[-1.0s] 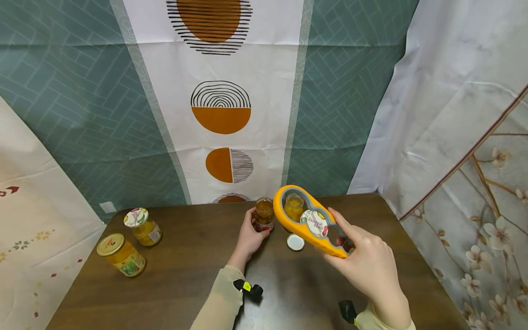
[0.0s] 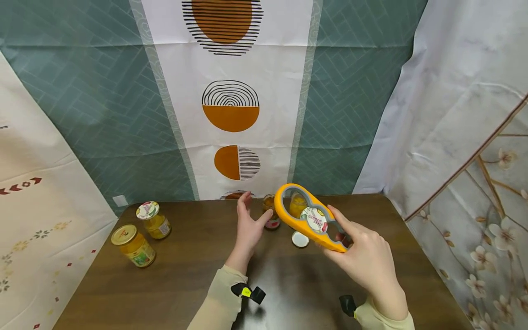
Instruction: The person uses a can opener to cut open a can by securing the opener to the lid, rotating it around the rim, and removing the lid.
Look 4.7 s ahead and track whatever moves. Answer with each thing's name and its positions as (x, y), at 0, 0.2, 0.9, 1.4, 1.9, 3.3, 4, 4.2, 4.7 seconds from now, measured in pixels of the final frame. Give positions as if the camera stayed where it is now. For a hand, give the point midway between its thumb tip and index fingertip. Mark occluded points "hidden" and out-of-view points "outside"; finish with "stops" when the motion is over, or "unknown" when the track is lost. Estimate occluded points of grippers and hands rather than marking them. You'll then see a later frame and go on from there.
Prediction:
orange and gray jar opener: (312, 218) (302, 225) (289, 239) (290, 240) (290, 240) (286, 239) (311, 219) (315, 218) (319, 215)
white fruit-patterned lid: (314, 220) (306, 227) (294, 240) (296, 241) (295, 241) (293, 241) (261, 221) (254, 214) (257, 219)
left hand: (260, 202) (271, 211) (288, 230) (290, 230) (289, 230) (286, 229) (261, 213) (255, 210) (259, 215)
right hand: (324, 228) (318, 232) (306, 244) (304, 247) (304, 247) (300, 244) (328, 228) (331, 226) (334, 223)

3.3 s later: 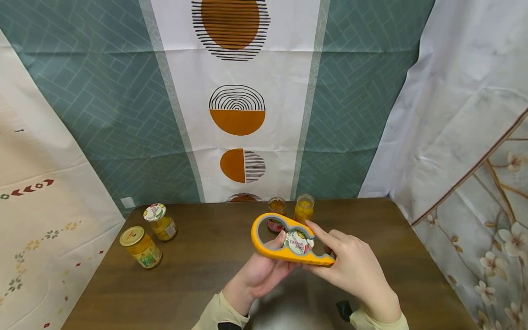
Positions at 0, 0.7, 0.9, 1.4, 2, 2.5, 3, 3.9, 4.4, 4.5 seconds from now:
orange and gray jar opener: (292, 241) (317, 222) (321, 221) stops
white fruit-patterned lid: (299, 243) (267, 224) (260, 216) (264, 222) (273, 236) (280, 242) stops
left hand: (292, 231) (267, 215) (260, 213) (265, 218) (275, 233) (281, 243) (281, 242) (279, 240) (252, 226) (246, 225)
right hand: (306, 247) (334, 230) (337, 229) stops

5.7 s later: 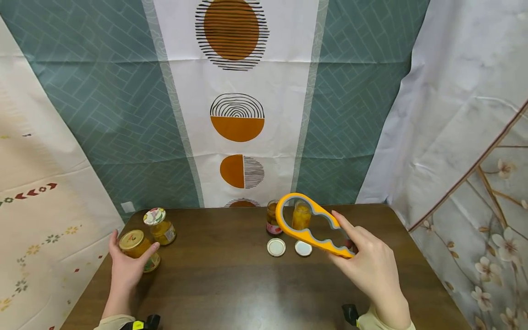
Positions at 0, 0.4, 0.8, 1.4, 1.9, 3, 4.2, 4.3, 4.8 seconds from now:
orange and gray jar opener: (314, 226) (315, 226) (315, 226) (317, 226) (315, 228) (313, 235) (302, 236) stops
yellow fruit jar with green label: (141, 252) (142, 251) (142, 251) (136, 246) (188, 235) (303, 252) stops
gold metal lid: (131, 239) (131, 239) (131, 240) (126, 238) (179, 223) (305, 241) stops
left hand: (130, 237) (144, 244) (143, 246) (140, 239) (195, 232) (307, 256) stops
right hand: (331, 234) (332, 235) (332, 234) (335, 234) (333, 236) (324, 244) (311, 244) stops

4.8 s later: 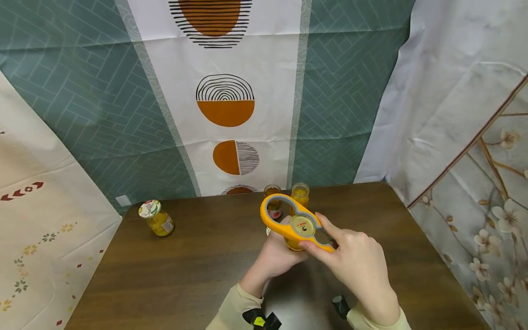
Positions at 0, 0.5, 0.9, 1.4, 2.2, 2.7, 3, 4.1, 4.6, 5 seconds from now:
orange and gray jar opener: (297, 225) (295, 232) (296, 233) (303, 226) (320, 217) (320, 215) (318, 215) (315, 216) (309, 214) (300, 221)
yellow fruit jar with green label: (296, 241) (295, 250) (296, 254) (297, 254) (242, 218) (244, 213) (241, 210) (240, 203) (237, 205) (237, 205)
gold metal lid: (303, 226) (301, 234) (302, 235) (309, 228) (323, 221) (322, 219) (321, 219) (318, 220) (313, 218) (305, 223)
left hand: (306, 239) (305, 250) (307, 253) (305, 252) (248, 211) (248, 212) (246, 210) (241, 204) (230, 195) (247, 204)
right hand: (308, 232) (307, 239) (308, 240) (316, 234) (332, 226) (331, 226) (329, 226) (326, 226) (321, 224) (311, 230)

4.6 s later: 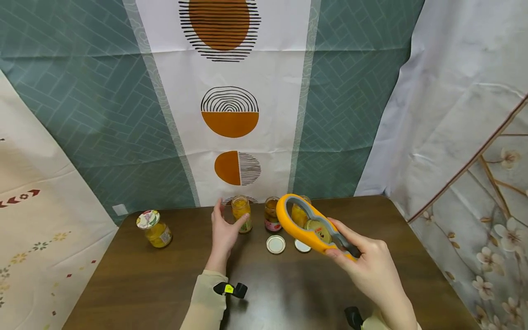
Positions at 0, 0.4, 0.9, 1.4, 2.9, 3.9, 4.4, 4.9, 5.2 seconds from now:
orange and gray jar opener: (314, 227) (305, 234) (289, 254) (288, 258) (292, 260) (310, 241) stops
gold metal lid: (318, 231) (310, 237) (295, 258) (295, 261) (298, 264) (242, 247) (247, 246) stops
left hand: (232, 205) (250, 215) (285, 245) (289, 247) (293, 249) (246, 242) (251, 243) stops
right hand: (326, 238) (316, 244) (302, 261) (303, 264) (305, 268) (322, 252) stops

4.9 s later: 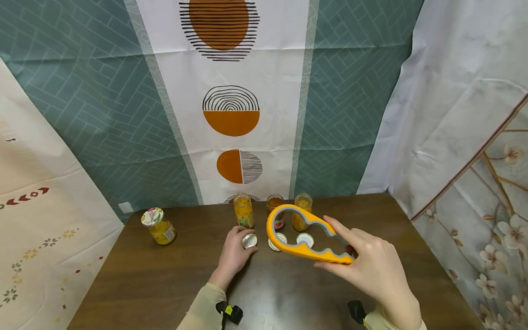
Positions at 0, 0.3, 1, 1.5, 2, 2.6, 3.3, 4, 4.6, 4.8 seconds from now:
orange and gray jar opener: (308, 236) (307, 236) (306, 238) (304, 237) (318, 230) (316, 230) (316, 228) (313, 228) stops
yellow fruit jar with patterned lid: (159, 226) (159, 226) (159, 226) (159, 226) (158, 227) (163, 228) (163, 227) (161, 221) (188, 212) (221, 217)
left hand: (254, 241) (254, 243) (210, 215) (124, 214) (159, 224) (166, 226) (166, 225) (165, 216) (195, 210) (227, 214)

